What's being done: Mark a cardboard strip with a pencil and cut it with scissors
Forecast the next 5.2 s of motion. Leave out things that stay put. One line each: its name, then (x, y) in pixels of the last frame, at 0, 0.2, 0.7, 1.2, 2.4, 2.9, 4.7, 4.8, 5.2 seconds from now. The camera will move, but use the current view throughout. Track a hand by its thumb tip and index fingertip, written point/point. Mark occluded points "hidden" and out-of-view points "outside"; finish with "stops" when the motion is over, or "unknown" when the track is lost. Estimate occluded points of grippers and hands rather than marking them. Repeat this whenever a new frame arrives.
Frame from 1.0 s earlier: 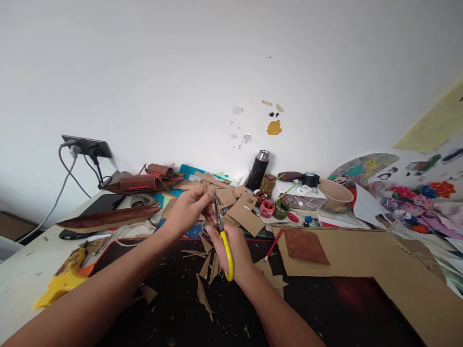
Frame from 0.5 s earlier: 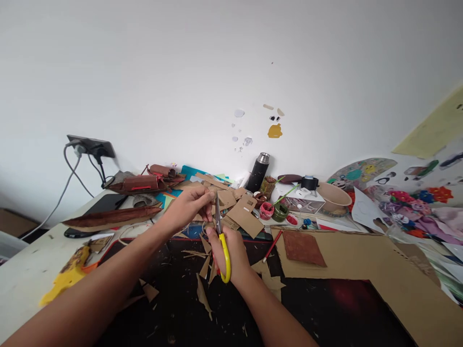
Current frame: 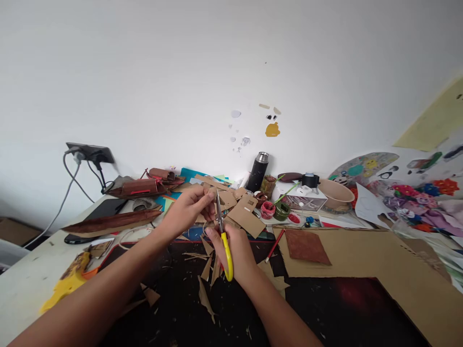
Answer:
right hand: (205, 230)/(209, 235) (201, 232)/(207, 237) (198, 239)/(201, 233) (200, 234)/(203, 233) (204, 229)/(205, 235) (204, 228)/(207, 236) unknown

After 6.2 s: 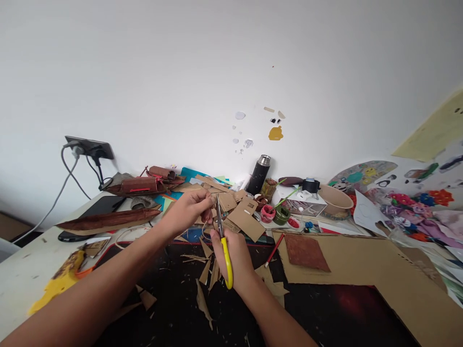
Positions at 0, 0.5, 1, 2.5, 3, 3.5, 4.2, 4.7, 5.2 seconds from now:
right hand: (211, 231)/(210, 242) (204, 232)/(207, 240) (198, 238)/(205, 241) (206, 231)/(207, 239) (198, 236)/(203, 239) (204, 230)/(206, 238) (210, 229)/(208, 236) stops

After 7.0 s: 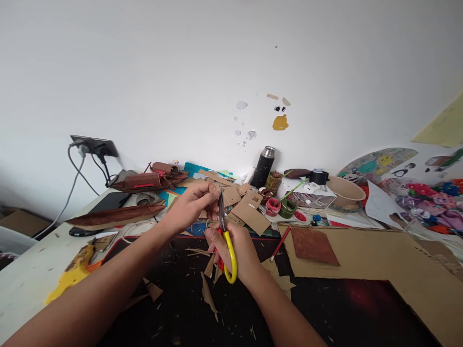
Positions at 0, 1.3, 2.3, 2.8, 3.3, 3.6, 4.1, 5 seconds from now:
left hand: (225, 191)/(213, 201) (221, 190)/(211, 200) (223, 191)/(212, 202) (223, 193)/(212, 202) (216, 196)/(207, 205) (221, 193)/(210, 203) stops
right hand: (202, 229)/(211, 233) (202, 230)/(208, 234) (203, 229)/(210, 235) (208, 226)/(216, 239) (212, 228)/(214, 241) (214, 226)/(217, 240) (205, 228)/(209, 235) (199, 236)/(207, 233)

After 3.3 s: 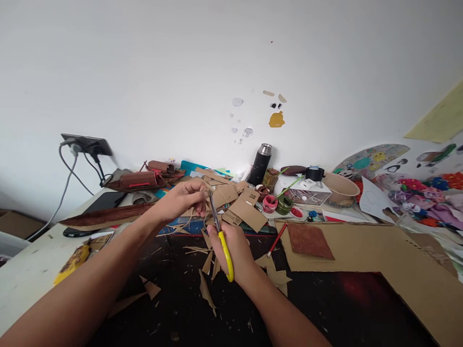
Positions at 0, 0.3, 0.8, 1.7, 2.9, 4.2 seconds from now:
right hand: (210, 226)/(211, 239) (211, 224)/(214, 238) (202, 226)/(207, 232) (196, 234)/(204, 231) (195, 235)/(201, 227) unknown

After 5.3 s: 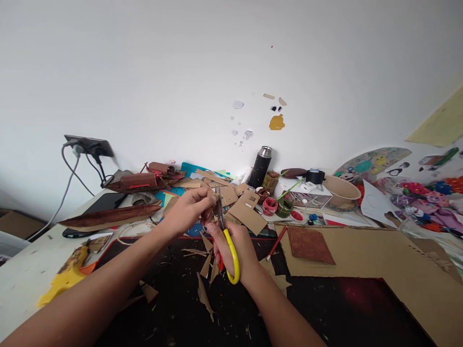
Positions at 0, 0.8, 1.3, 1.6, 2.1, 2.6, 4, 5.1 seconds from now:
scissors with yellow and red handles: (224, 230) (224, 230) (224, 231) (224, 231) (220, 235) (221, 232) (216, 235) (218, 235)
left hand: (223, 198)/(210, 208) (224, 199)/(212, 209) (223, 201)/(211, 211) (223, 201)/(212, 211) (212, 205)/(200, 211) (216, 195)/(207, 208) (211, 197)/(200, 205) (213, 200)/(201, 209)
right hand: (208, 223)/(209, 237) (208, 223)/(207, 235) (207, 222)/(208, 236) (209, 222)/(207, 236) (208, 228)/(215, 245) (205, 227)/(208, 238) (193, 239)/(198, 237) (201, 228)/(205, 245)

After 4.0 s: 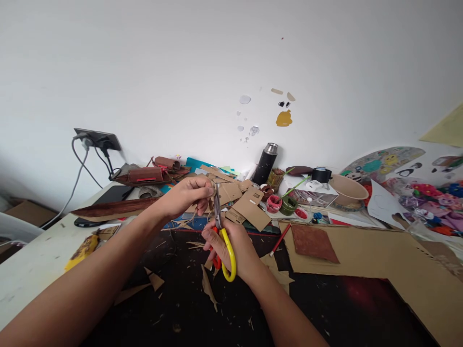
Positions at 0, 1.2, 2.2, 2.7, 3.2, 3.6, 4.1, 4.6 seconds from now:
scissors with yellow and red handles: (221, 229) (223, 230) (220, 229) (245, 214) (246, 213) stops
small cardboard strip: (213, 189) (213, 191) (213, 193) (224, 201) (233, 207) (231, 206) stops
left hand: (217, 191)/(206, 200) (218, 195)/(207, 203) (219, 196)/(207, 202) (230, 199)/(216, 211) (234, 210)/(223, 217) (231, 214)/(231, 200) (229, 209)/(234, 202) (229, 205)/(234, 196)
right hand: (198, 232)/(203, 231) (207, 222)/(209, 239) (206, 222)/(211, 240) (231, 202)/(228, 214) (232, 204)/(233, 214) stops

